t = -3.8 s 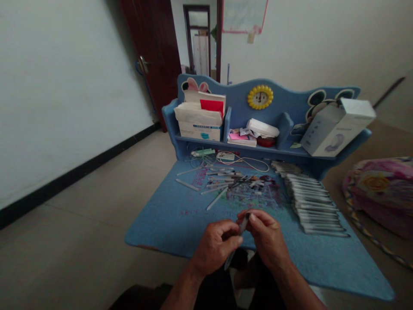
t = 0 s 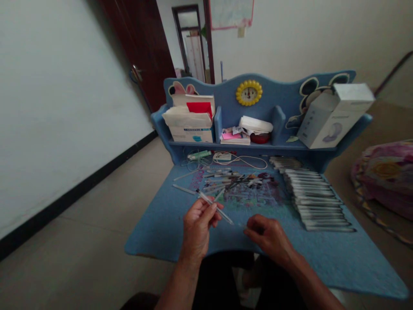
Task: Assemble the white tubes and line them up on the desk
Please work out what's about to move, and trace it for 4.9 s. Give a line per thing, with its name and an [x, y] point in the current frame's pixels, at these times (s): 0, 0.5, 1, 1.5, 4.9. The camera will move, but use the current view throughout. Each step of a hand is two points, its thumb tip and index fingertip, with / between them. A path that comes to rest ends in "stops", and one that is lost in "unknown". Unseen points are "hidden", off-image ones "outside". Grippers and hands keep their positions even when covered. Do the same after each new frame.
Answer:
white pen tube with dark end: [215, 208] [218, 211] [222, 215] [225, 217] [322, 224]
left hand: [217, 204]/[214, 201] [221, 207]/[219, 205] [224, 211]/[222, 211] [228, 212]/[225, 213] unknown
right hand: [247, 228]/[250, 232] [244, 236]/[246, 240] [243, 237]/[244, 242] [247, 240]/[246, 245] [331, 206]/[335, 207]

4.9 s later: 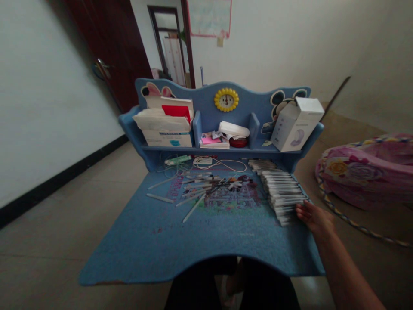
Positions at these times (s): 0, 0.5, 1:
right hand: [301, 204]/[304, 204] [303, 204]/[306, 204] [306, 218]/[308, 219]

